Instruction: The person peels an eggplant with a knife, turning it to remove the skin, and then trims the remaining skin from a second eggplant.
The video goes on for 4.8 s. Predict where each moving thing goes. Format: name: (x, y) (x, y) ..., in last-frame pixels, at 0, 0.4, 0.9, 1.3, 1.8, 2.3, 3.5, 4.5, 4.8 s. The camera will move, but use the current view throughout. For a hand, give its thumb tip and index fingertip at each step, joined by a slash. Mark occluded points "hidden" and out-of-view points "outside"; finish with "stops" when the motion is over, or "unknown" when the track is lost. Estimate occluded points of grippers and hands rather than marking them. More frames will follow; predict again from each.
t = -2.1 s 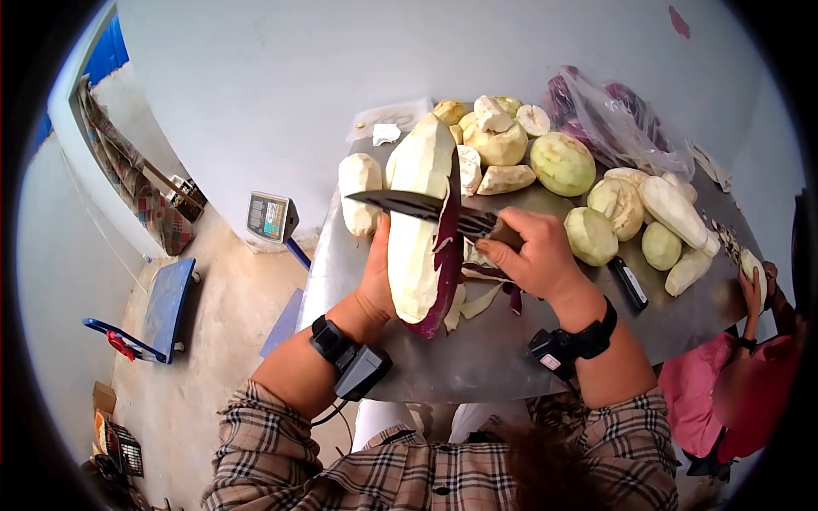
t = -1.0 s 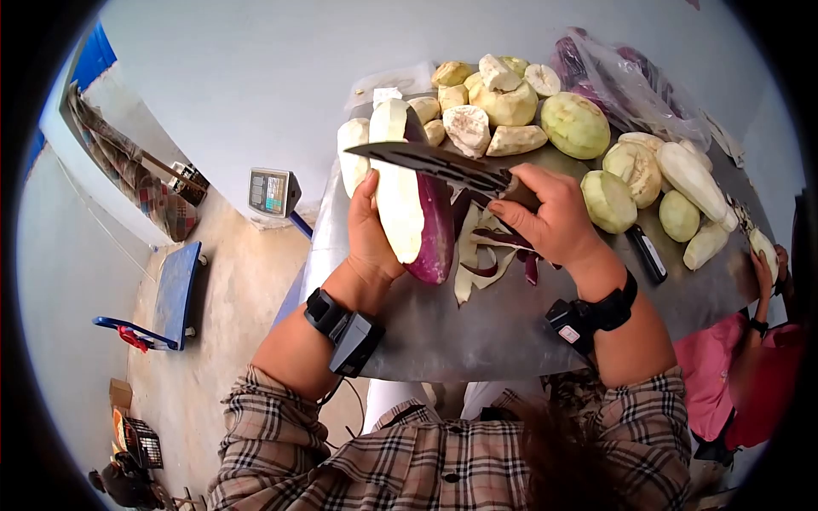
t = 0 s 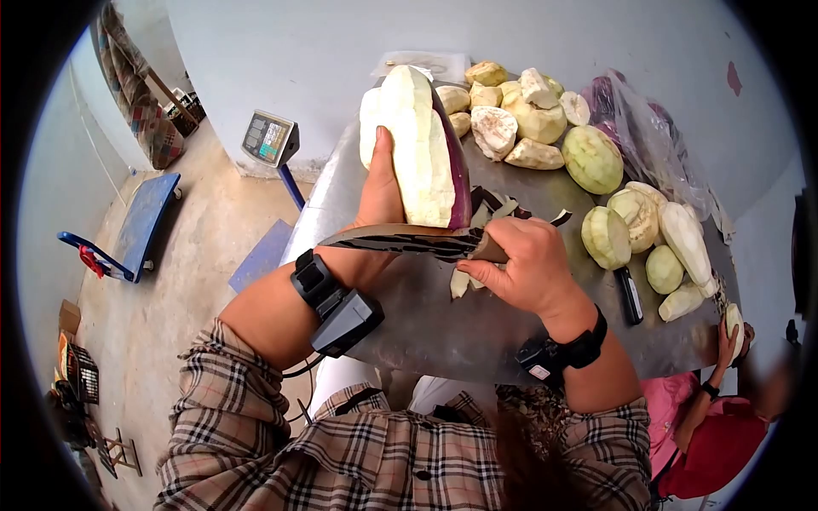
long partly peeled purple eggplant: (423, 156) (426, 164) (429, 165) (437, 171) (434, 167) (440, 174) (446, 179) (465, 193) (469, 190)
kitchen knife with dark patterned blade: (417, 241) (422, 233) (428, 227) (456, 188) (420, 238) (434, 221) hidden (509, 145) (508, 148)
left hand: (375, 124)/(437, 129) (379, 128)/(443, 134) (382, 128)/(446, 136) (394, 129)/(461, 146) (390, 128)/(453, 145) (397, 131)/(461, 143) (405, 138)/(468, 154) (422, 155)/(480, 168) (434, 180)/(487, 176)
right hand: (457, 267)/(499, 249) (459, 262)/(500, 242) (466, 257)/(505, 235) (490, 231)/(531, 222) (462, 266)/(500, 247) (472, 252)/(513, 234) unknown

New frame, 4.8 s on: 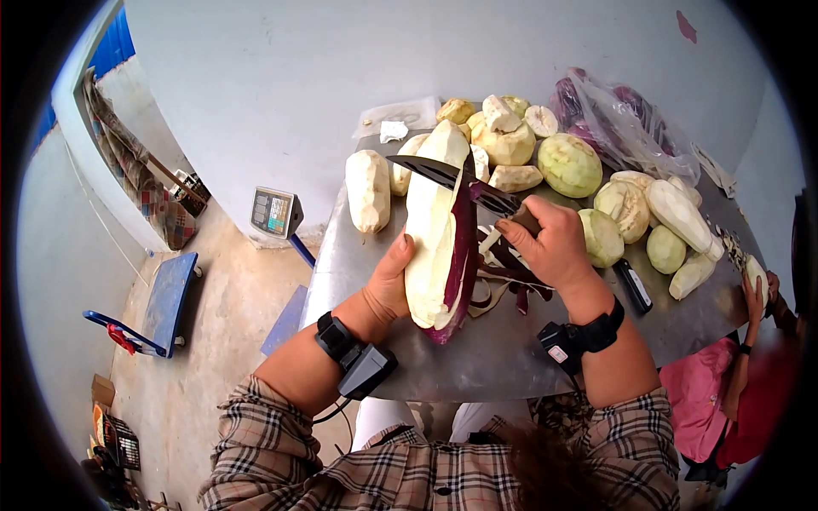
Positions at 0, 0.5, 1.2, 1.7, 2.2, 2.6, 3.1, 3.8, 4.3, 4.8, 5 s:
long partly peeled purple eggplant: (440, 233) (449, 234) (453, 224) (407, 219) (394, 212) (389, 208) (395, 216) (402, 220) (400, 218) (404, 216) (408, 217)
kitchen knife with dark patterned blade: (467, 187) (508, 145) (502, 154) (464, 183) (412, 276) (411, 278) (419, 261) (432, 237) (410, 280) (410, 275) (412, 272)
left hand: (403, 234)/(458, 215) (415, 254)/(459, 223) (447, 245)/(445, 199) (366, 195)/(411, 185) (350, 195)/(402, 179) (344, 191)/(396, 179) (355, 192)/(404, 183) (356, 190)/(412, 185) stops
right hand: (495, 224)/(531, 228) (523, 192)/(543, 213) (495, 236)/(495, 226) (487, 240)/(503, 227) (453, 296)/(477, 277) (450, 298)/(477, 274) unknown

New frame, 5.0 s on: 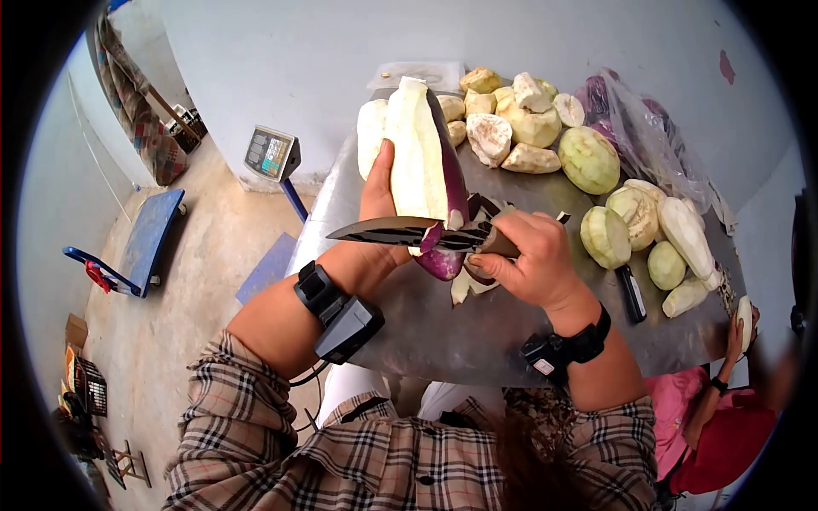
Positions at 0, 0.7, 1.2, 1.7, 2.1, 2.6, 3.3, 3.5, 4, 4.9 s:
long partly peeled purple eggplant: (426, 175) (442, 191) (424, 172) (428, 180) (435, 182) (441, 188) (452, 196) (455, 199) (461, 210) (466, 214)
kitchen knife with dark patterned blade: (424, 235) (463, 184) (418, 242) (430, 223) (439, 212) (452, 198) (456, 186) (462, 183) (489, 163) (569, 117)
left hand: (377, 141)/(439, 147) (398, 152)/(461, 155) (377, 141)/(441, 146) (382, 141)/(449, 151) (391, 144)/(459, 152) (402, 149)/(467, 157) (414, 157)/(476, 171) (420, 159)/(480, 175) (416, 166)/(487, 189) (430, 177)/(482, 198)
right hand: (467, 263)/(500, 239) (500, 228)/(528, 216) (462, 270)/(497, 250) (473, 258)/(504, 235) (481, 250)/(511, 228) (493, 235)/(525, 223) (496, 229)/(532, 223) (501, 225)/(537, 221) (520, 208)/(552, 211) (571, 167)/(571, 189)

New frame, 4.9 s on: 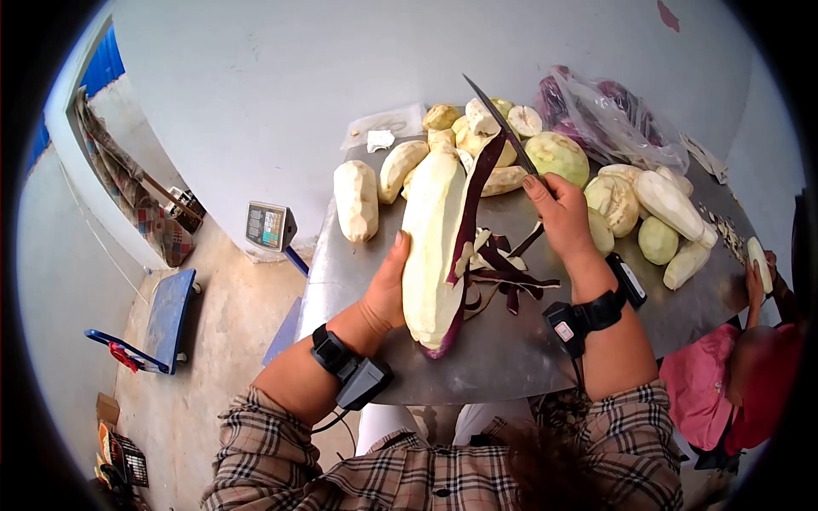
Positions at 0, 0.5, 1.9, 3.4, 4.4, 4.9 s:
long partly peeled purple eggplant: (435, 250) (440, 246) (439, 258) (442, 269) (387, 224) (389, 220)
kitchen knife with dark patterned blade: (509, 134) (485, 153) (488, 161) (488, 158) (400, 295) (405, 284)
left hand: (391, 227)/(449, 232) (437, 254)/(444, 218) (410, 273)/(440, 232) (435, 252)/(451, 225) (348, 201)/(384, 186) (336, 198)/(377, 181)
right hand: (521, 180)/(531, 199) (482, 231)/(484, 219) (507, 193)/(525, 209) (515, 197)/(531, 176) (437, 311)/(456, 283) (442, 300)/(467, 274)

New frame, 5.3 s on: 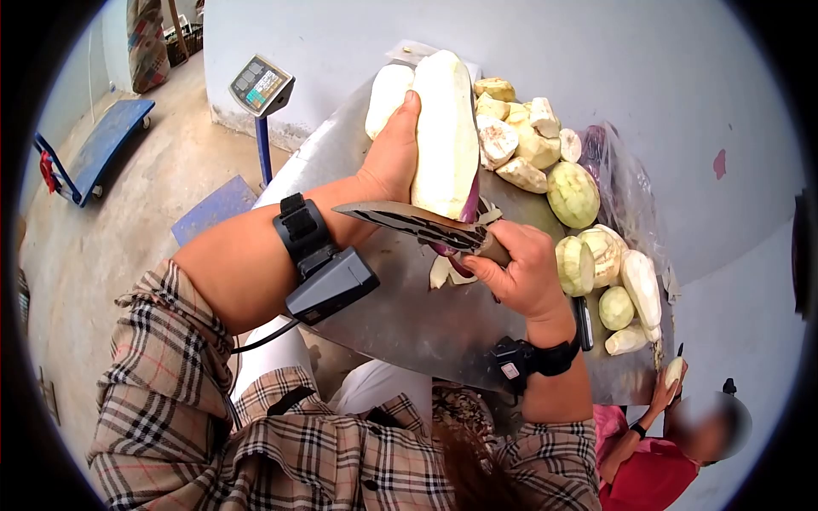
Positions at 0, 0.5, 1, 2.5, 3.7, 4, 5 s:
long partly peeled purple eggplant: (445, 146) (445, 148) (447, 151) (460, 175) (464, 183) (465, 182) (470, 194)
kitchen knife with dark patterned blade: (428, 227) (432, 222) (445, 206) (465, 190) (498, 172) (502, 168) (517, 164)
left hand: (410, 89)/(457, 112) (408, 89)/(455, 107) (414, 88)/(463, 102) (442, 112)/(498, 146) (447, 117)/(505, 151) (452, 117)/(505, 154) (456, 130)/(510, 175)
right hand: (458, 265)/(496, 255) (461, 257)/(501, 245) (471, 247)/(506, 239) (493, 238)/(530, 236) (515, 221)/(540, 229) (519, 218)/(542, 227) (530, 211)/(551, 224)

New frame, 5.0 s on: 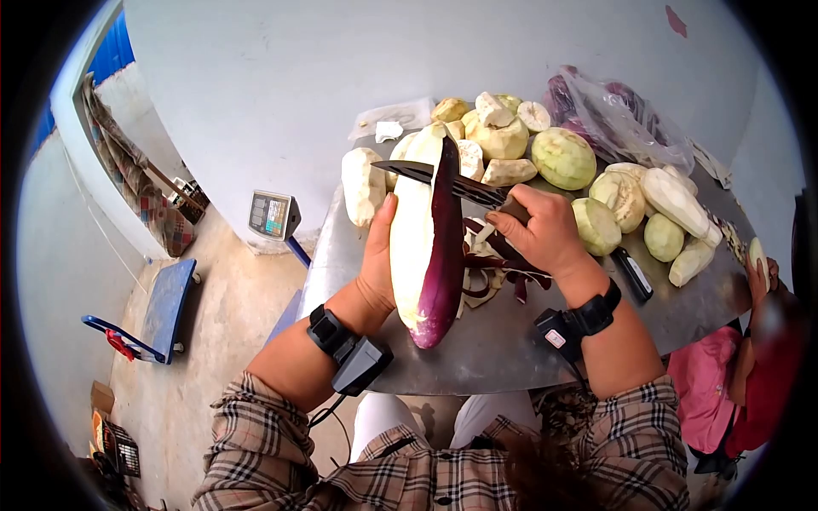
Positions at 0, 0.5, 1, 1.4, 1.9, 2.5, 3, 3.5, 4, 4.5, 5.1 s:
long partly peeled purple eggplant: (427, 235) (437, 239) (454, 237) (438, 234) (397, 215) (399, 211) (395, 207) (398, 205) (402, 208) stops
kitchen knife with dark patterned blade: (454, 185) (499, 141) (484, 139) (510, 132) (472, 166) (449, 185) (418, 271) (417, 276) (421, 258) (419, 276) (421, 259)
long strip of purple eggplant peel: hidden hidden hidden (489, 234) (491, 247) (473, 298) stops
left hand: (386, 194)/(450, 199) (388, 201)/(457, 207) (451, 241)/(452, 196) (420, 214)/(442, 199) (351, 182)/(398, 172) (354, 188)/(395, 174) (352, 181)/(391, 169) (350, 181)/(392, 170) (350, 179)/(391, 165) (352, 180)/(400, 171) (355, 181)/(394, 165)
right hand: (485, 216)/(519, 212) (519, 180)/(539, 194) (475, 217)/(479, 202) (492, 211)/(491, 208) (487, 230)/(489, 227) (477, 233)/(491, 225) (454, 288)/(478, 265) (455, 292)/(480, 267) (457, 277)/(483, 255) (456, 291)/(482, 266) (458, 276)/(486, 253)

